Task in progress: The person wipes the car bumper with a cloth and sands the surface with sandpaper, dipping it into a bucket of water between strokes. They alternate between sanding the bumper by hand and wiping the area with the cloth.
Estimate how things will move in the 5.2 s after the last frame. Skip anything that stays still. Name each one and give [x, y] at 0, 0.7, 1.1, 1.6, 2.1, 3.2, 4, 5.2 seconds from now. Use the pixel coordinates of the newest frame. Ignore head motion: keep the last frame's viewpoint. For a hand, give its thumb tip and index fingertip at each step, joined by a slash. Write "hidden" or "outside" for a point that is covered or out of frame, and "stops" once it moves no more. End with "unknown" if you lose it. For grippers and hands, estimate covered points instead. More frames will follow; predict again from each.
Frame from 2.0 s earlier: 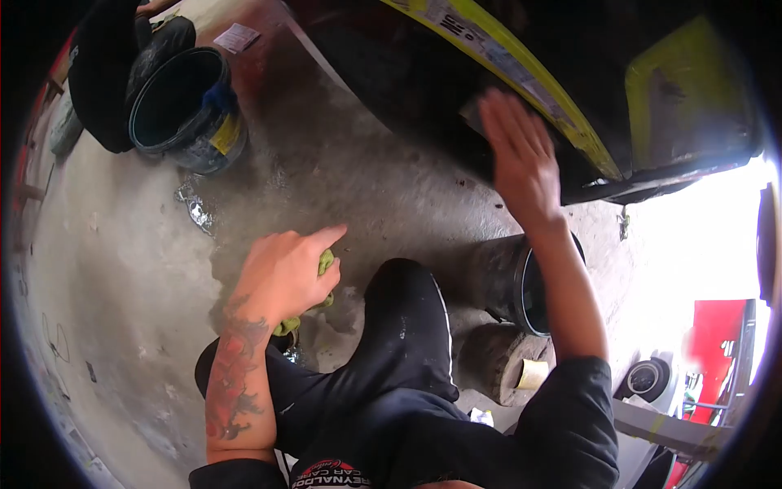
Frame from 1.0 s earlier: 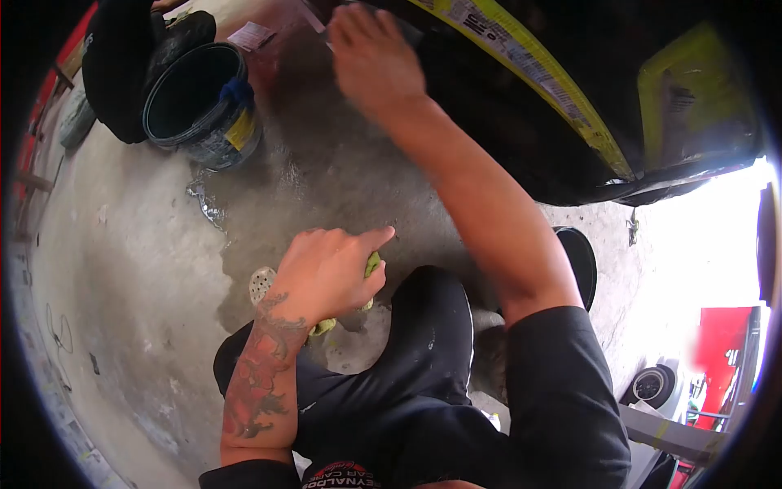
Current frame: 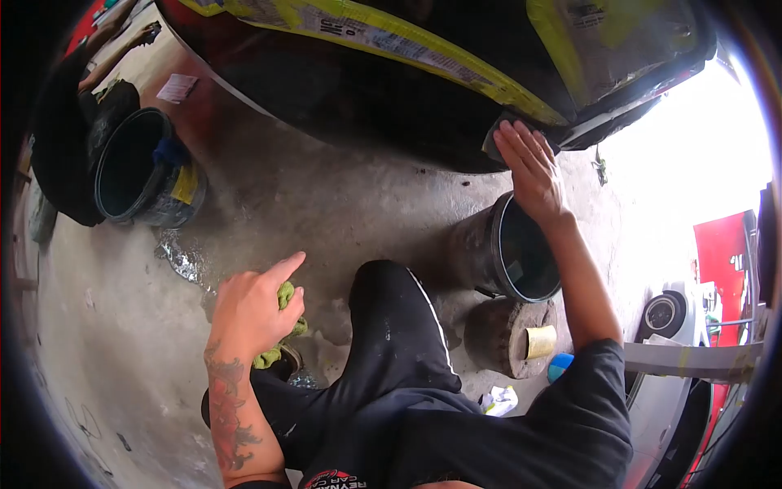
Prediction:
green cloth: [286, 318] [304, 314] [294, 314] [298, 314] [298, 310] [302, 320] [368, 229] [428, 207]
dark gray sandpaper: [503, 138] [390, 104] [486, 139] [498, 159] [484, 158] [507, 176] [525, 324] hidden
left hand: [295, 294]/[299, 257] [314, 292]/[317, 258] [305, 293]/[307, 261] [307, 297]/[312, 260] [306, 292]/[311, 258] [321, 283]/[322, 250] [392, 175]/[400, 108] [434, 181]/[461, 114]
right hand: [520, 159]/[495, 130] [425, 132]/[389, 97] [503, 161]/[474, 130] [502, 178]/[481, 152] [498, 180]/[472, 155] [506, 200]/[501, 169] [527, 337]/[522, 316] [487, 250]/[487, 245]

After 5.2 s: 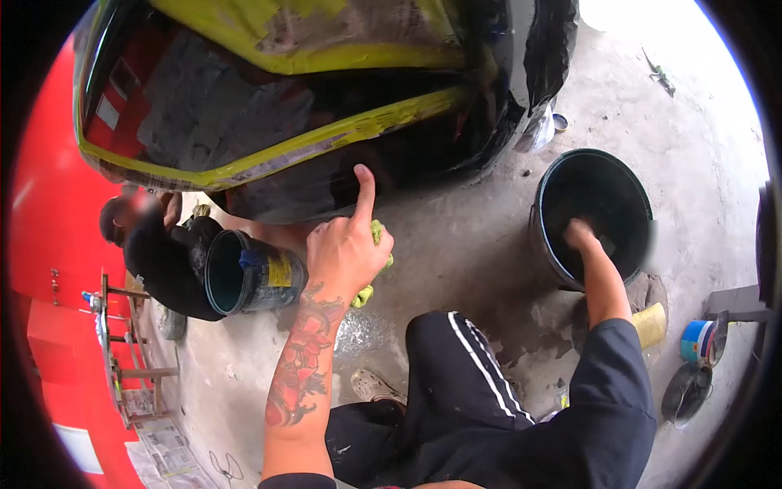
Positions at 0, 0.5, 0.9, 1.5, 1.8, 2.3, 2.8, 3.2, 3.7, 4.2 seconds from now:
green cloth: [374, 259] [180, 184] [132, 137] stops
dark gray sandpaper: hidden [560, 236] [361, 190] [420, 153] [433, 156] [415, 187] [433, 167] [423, 158] [449, 155] [463, 178]
left hand: [379, 231]/[361, 163] [191, 152]/[163, 101] [138, 154]/[120, 141] [136, 149]/[119, 138] [136, 146]/[117, 133] stops
right hand: [568, 236]/[568, 230] [545, 232]/[564, 219] [316, 203]/[346, 173] [369, 147]/[423, 130] [384, 147]/[436, 128] [372, 195]/[412, 171] [387, 177]/[429, 147] [385, 169]/[424, 138] [399, 158]/[456, 140] [484, 188]/[502, 162]

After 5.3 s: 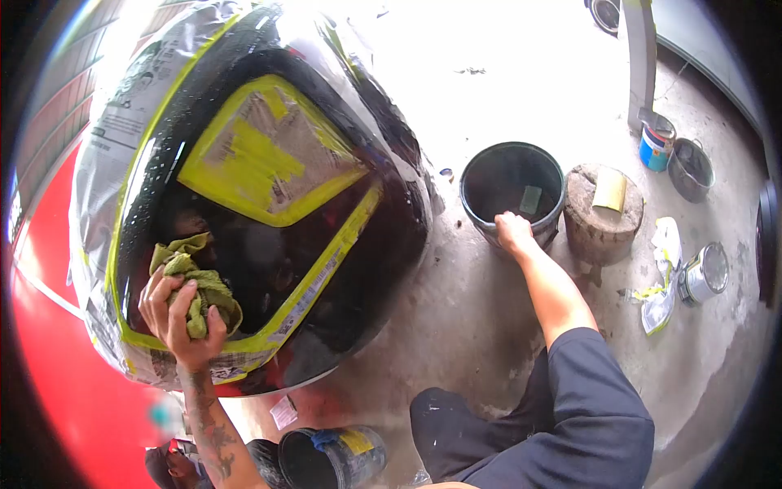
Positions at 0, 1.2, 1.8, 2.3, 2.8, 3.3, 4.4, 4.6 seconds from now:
green cloth: [199, 287] [181, 291] [180, 292] [185, 299] stops
dark gray sandpaper: hidden hidden hidden [510, 234] [383, 268] [383, 231] [397, 216] [397, 228]
dark green water bucket: [512, 193] [509, 298] stops
left hand: [209, 305]/[191, 282] [205, 311]/[188, 293] [203, 310]/[186, 293] [200, 309]/[184, 296] stops
right hand: [502, 229]/[501, 226] [521, 315]/[520, 308] [534, 301]/[535, 293] [517, 230]/[520, 229] [400, 286]/[375, 248] [390, 260]/[378, 218] [379, 237]/[397, 201] [382, 244]/[395, 206]

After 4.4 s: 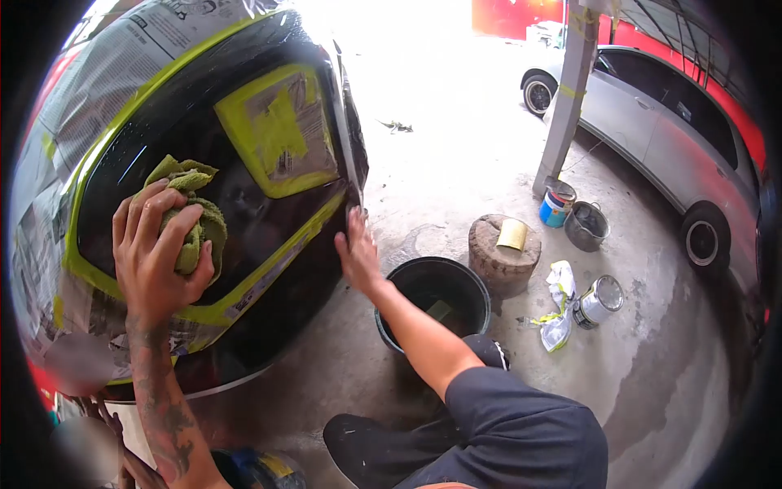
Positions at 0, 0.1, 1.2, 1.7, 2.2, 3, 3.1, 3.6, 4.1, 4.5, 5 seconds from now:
dark gray sandpaper: [353, 220] [352, 230] [356, 237] [357, 209] [355, 212] [341, 246] [342, 231] [330, 238] [346, 235] [349, 237] [357, 236]
right hand: [335, 235]/[355, 208] [337, 242]/[354, 212] [342, 250]/[354, 221] [340, 230]/[355, 202] [339, 232]/[355, 202] [323, 263]/[335, 231] [324, 252]/[338, 223] [308, 255]/[327, 227] [331, 259]/[343, 227] [332, 263]/[345, 233] [342, 249]/[357, 223]

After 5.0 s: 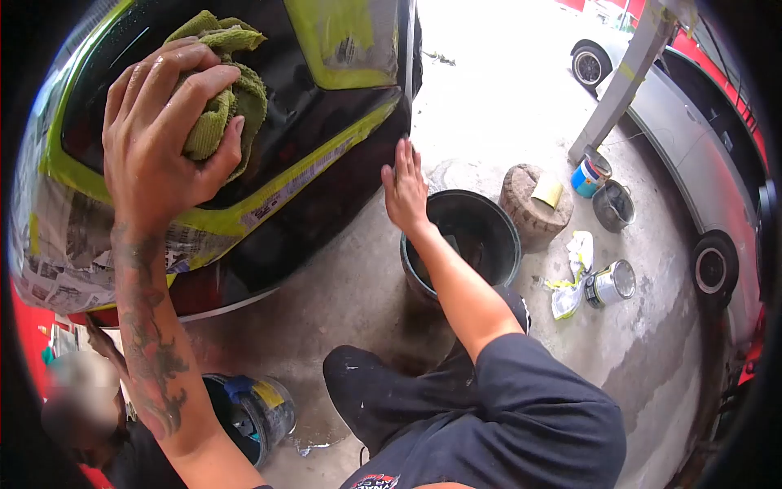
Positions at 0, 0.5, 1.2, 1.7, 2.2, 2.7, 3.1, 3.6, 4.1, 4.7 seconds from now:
dark gray sandpaper: [403, 152] [406, 133] [364, 203] [380, 158] [370, 152] [377, 156] [390, 136] [398, 157] [399, 132] [339, 189]
right hand: [384, 163]/[405, 138] [388, 148]/[405, 120] [351, 224]/[365, 185] [351, 184]/[377, 152] [337, 173]/[367, 145] [353, 172]/[377, 143] [368, 156]/[388, 125] [385, 178]/[394, 143] [378, 160]/[392, 126] [318, 212]/[334, 170]

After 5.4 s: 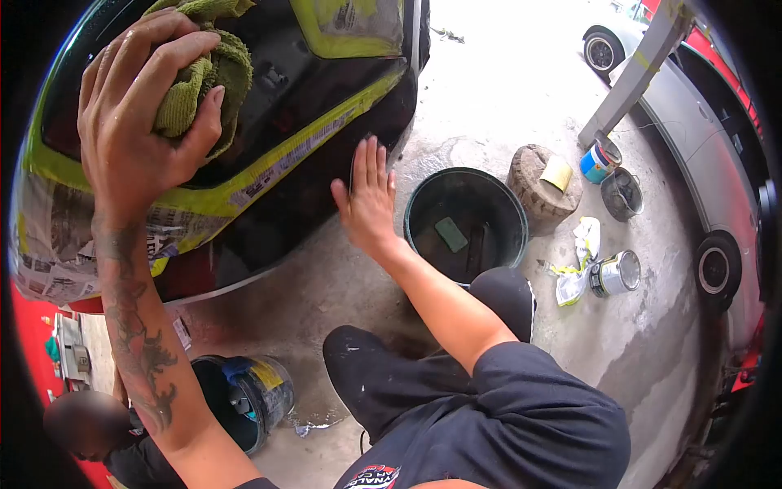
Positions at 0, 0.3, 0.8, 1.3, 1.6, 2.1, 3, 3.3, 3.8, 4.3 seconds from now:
green cloth: [205, 71] [205, 71] [205, 79] [206, 79] [206, 76] [204, 73] [262, 87] [464, 236] [436, 278] [435, 96]
dark gray sandpaper: [367, 158] [399, 123] [403, 112] [412, 97] [399, 124] [440, 139] [532, 146] [581, 142] [570, 144] [506, 133]
left hand: [184, 87]/[204, 37] [185, 84]/[204, 35] [186, 83]/[206, 33] [184, 84]/[205, 34] [185, 86]/[204, 36] [186, 84]/[205, 35] [247, 104]/[287, 53] [460, 236]/[472, 221] [444, 273]/[445, 266] [421, 92]/[441, 86]
right hand: [340, 172]/[371, 134] [366, 143]/[395, 114] [382, 123]/[407, 98] [389, 117]/[412, 89] [377, 146]/[402, 117] [430, 132]/[419, 131] [533, 147]/[531, 150] [588, 148]/[587, 144] [573, 150]/[576, 148] [498, 141]/[500, 126]

